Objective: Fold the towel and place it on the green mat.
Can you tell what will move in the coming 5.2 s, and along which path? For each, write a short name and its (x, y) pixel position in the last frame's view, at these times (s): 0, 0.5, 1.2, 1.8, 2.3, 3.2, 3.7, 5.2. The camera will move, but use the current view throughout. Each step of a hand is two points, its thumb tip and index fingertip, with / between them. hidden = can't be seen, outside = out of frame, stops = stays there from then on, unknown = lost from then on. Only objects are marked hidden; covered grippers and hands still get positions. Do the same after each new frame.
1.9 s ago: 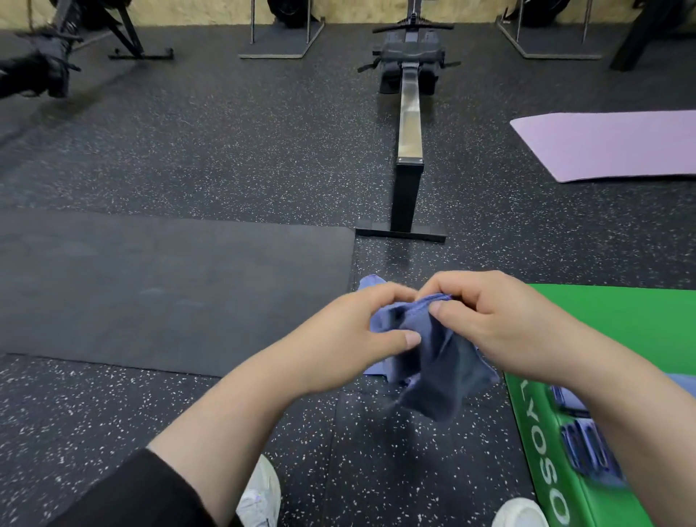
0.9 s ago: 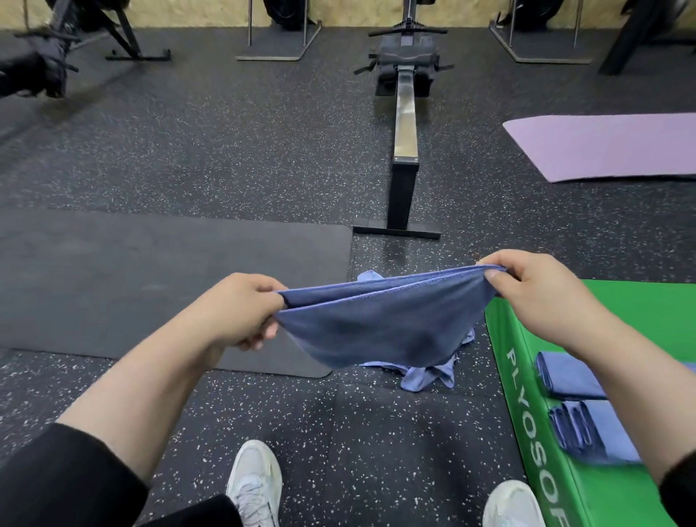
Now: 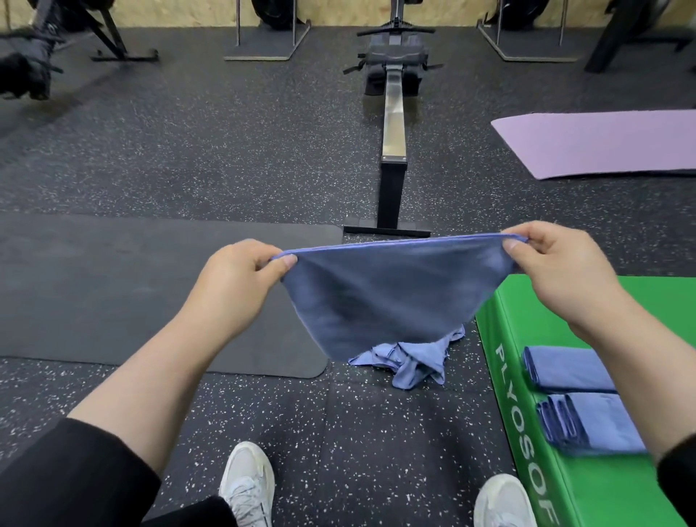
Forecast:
blue microfiber towel: (394, 291) (382, 286) (375, 344) (391, 293) (384, 281) (369, 314) (378, 300) (369, 312)
left hand: (286, 257)/(277, 279) (292, 222)/(305, 236) (370, 242)/(368, 260) (317, 298)/(311, 310) (263, 235)/(269, 252) (358, 260)/(368, 277) (343, 274)/(369, 271) (328, 279)/(337, 268)
right hand: (504, 243)/(492, 247) (505, 252)/(495, 261) (368, 268)/(373, 274) (448, 204)/(437, 217) (487, 209)/(473, 219) (373, 255)/(375, 292) (402, 276)/(375, 270) (419, 258)/(397, 263)

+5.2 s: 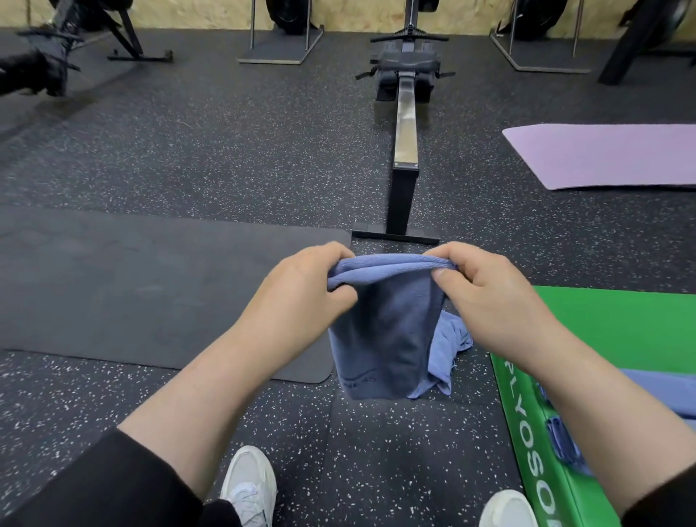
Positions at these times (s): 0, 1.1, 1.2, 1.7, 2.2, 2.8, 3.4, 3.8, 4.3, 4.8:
blue microfiber towel: (386, 323) (374, 294) (381, 294) (385, 341) (424, 325) (395, 332) (539, 351) outside (662, 377) (618, 385)
left hand: (345, 287)/(354, 276) (348, 271)/(358, 236) (345, 276)/(357, 229) (404, 313)/(399, 305) (424, 379)/(412, 364) (362, 386)/(340, 379) (444, 373)/(418, 372) (606, 403)/(603, 402) (584, 362)/(570, 344) (573, 378)/(575, 368)
right hand: (438, 269)/(417, 274) (373, 306)/(362, 276) (383, 301)/(375, 270) (401, 285)/(398, 272) (475, 236)/(470, 225) (478, 259)/(469, 254) (683, 318)/(688, 322) outside outside (658, 385)/(666, 388)

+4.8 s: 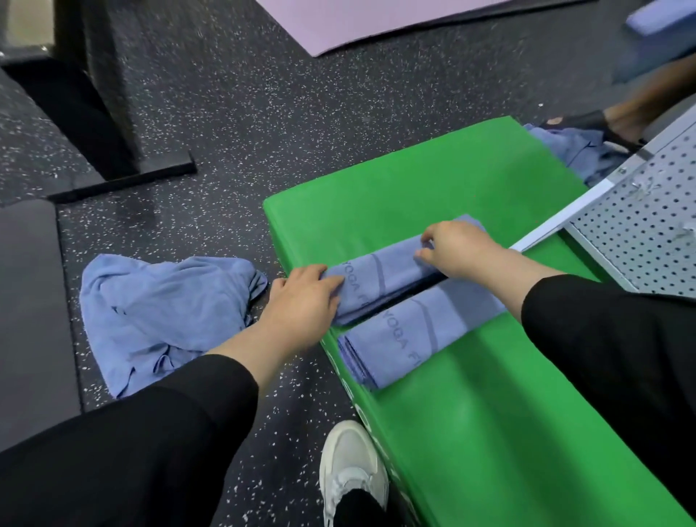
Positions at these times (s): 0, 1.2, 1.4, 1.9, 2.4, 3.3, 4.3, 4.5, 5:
blue microfiber towel: (169, 310) (169, 310) (151, 308) (15, 330) outside outside outside hidden outside
left hand: (337, 291)/(343, 274) (43, 401)/(49, 403) (49, 407)/(55, 410) outside unknown
right hand: (420, 252)/(428, 251) (144, 355)/(154, 334) (136, 342)/(148, 337) outside unknown

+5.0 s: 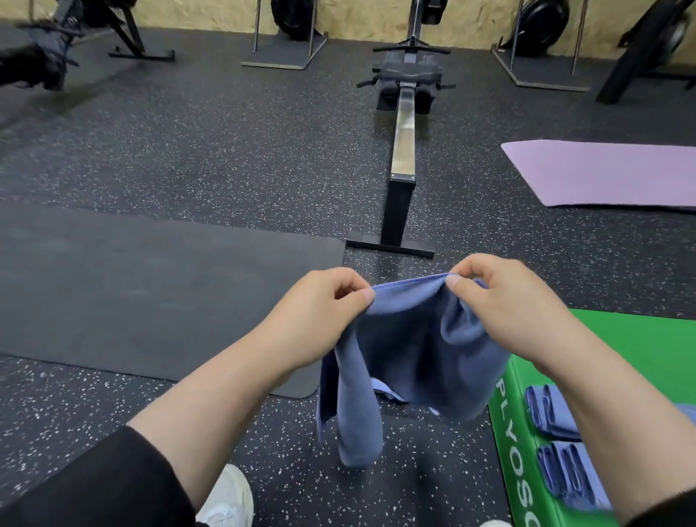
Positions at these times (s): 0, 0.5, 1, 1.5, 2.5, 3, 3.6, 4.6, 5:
blue microfiber towel: (408, 348) (397, 356) (394, 364) (388, 366) (381, 358) (379, 338) (395, 304) (373, 346) (353, 353)
left hand: (368, 292)/(370, 310) (373, 301)/(368, 306) (392, 302)/(382, 314) (386, 306)/(386, 325) (361, 263)/(354, 293) (373, 275)/(371, 297) (402, 311)/(385, 344) (318, 332)/(291, 333) (259, 301)/(254, 310)
right hand: (446, 277)/(447, 287) (429, 273)/(429, 284) (401, 294)/(401, 300) (398, 315)/(397, 316) (418, 292)/(414, 283) (408, 287)/(397, 300) (406, 297)/(388, 302) (454, 275)/(439, 285) (454, 289)/(442, 297)

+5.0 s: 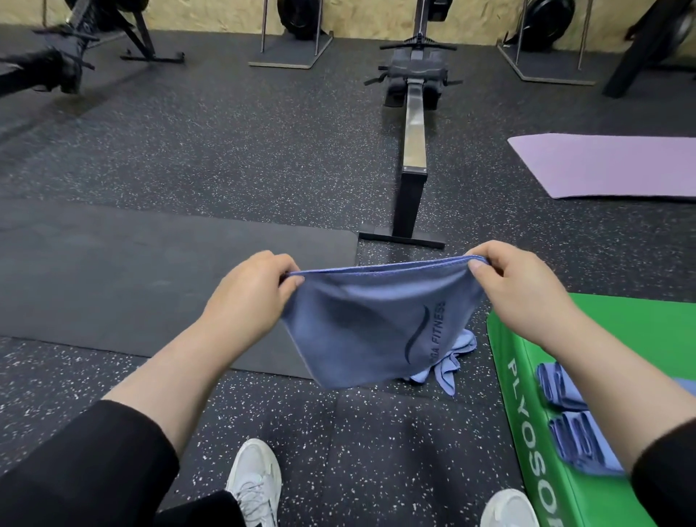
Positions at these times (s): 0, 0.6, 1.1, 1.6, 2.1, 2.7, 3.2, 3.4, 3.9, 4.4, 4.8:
blue microfiber towel: (383, 321) (379, 297) (382, 285) (388, 300) (369, 301) (406, 327) (402, 314) (402, 316) (417, 291) (415, 299) (407, 294)
left hand: (298, 274)/(293, 283) (293, 227)/(255, 259) (264, 195)/(248, 250) (281, 193)/(269, 242) (384, 223)/(361, 256) (379, 277)/(369, 301) (324, 312)/(319, 316) (294, 294)/(290, 306) (315, 240)/(320, 262) (334, 236)/(340, 252) (367, 236)/(355, 261)
right hand: (475, 260)/(464, 268) (492, 246)/(496, 265) (492, 249)/(498, 271) (510, 231)/(502, 239) (442, 280)/(445, 248) (399, 272)/(401, 271) (469, 251)/(463, 246) (493, 253)/(480, 254) (531, 247)/(520, 254) (513, 254)/(519, 274) (471, 261)/(473, 279)

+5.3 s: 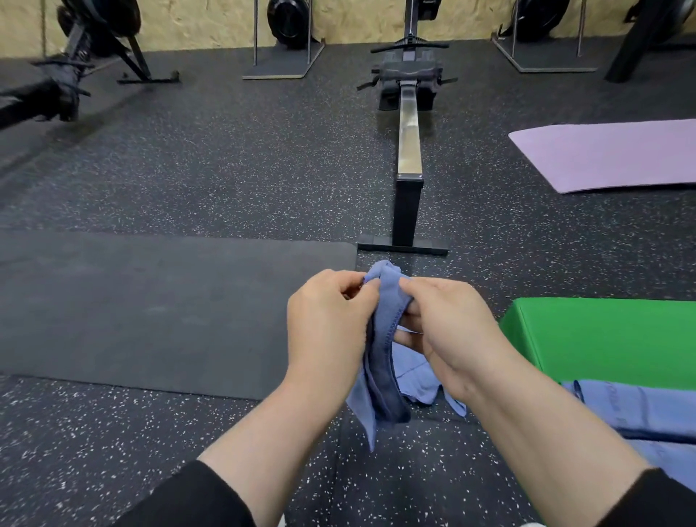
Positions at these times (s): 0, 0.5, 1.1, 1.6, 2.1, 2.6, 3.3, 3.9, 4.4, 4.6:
blue microfiber towel: (383, 342) (394, 322) (397, 360) (384, 343) (399, 352) (366, 340) (367, 366) (394, 327) (415, 325) (425, 315)
left hand: (369, 281)/(372, 296) (365, 296)/(386, 285) (358, 321)/(335, 339) (341, 312)/(345, 279) (377, 318)/(349, 341) (351, 305)/(350, 317) (389, 334)/(381, 336) (347, 403)/(332, 388) (338, 375)/(321, 367) (348, 358)/(335, 344)
right hand: (399, 296)/(381, 301) (419, 296)/(403, 295) (452, 305)/(430, 317) (438, 291)/(419, 297) (420, 297)/(405, 304) (387, 320)/(384, 336) (384, 314)/(382, 299) (465, 259)/(459, 256) (522, 282)/(511, 288) (544, 275)/(532, 282)

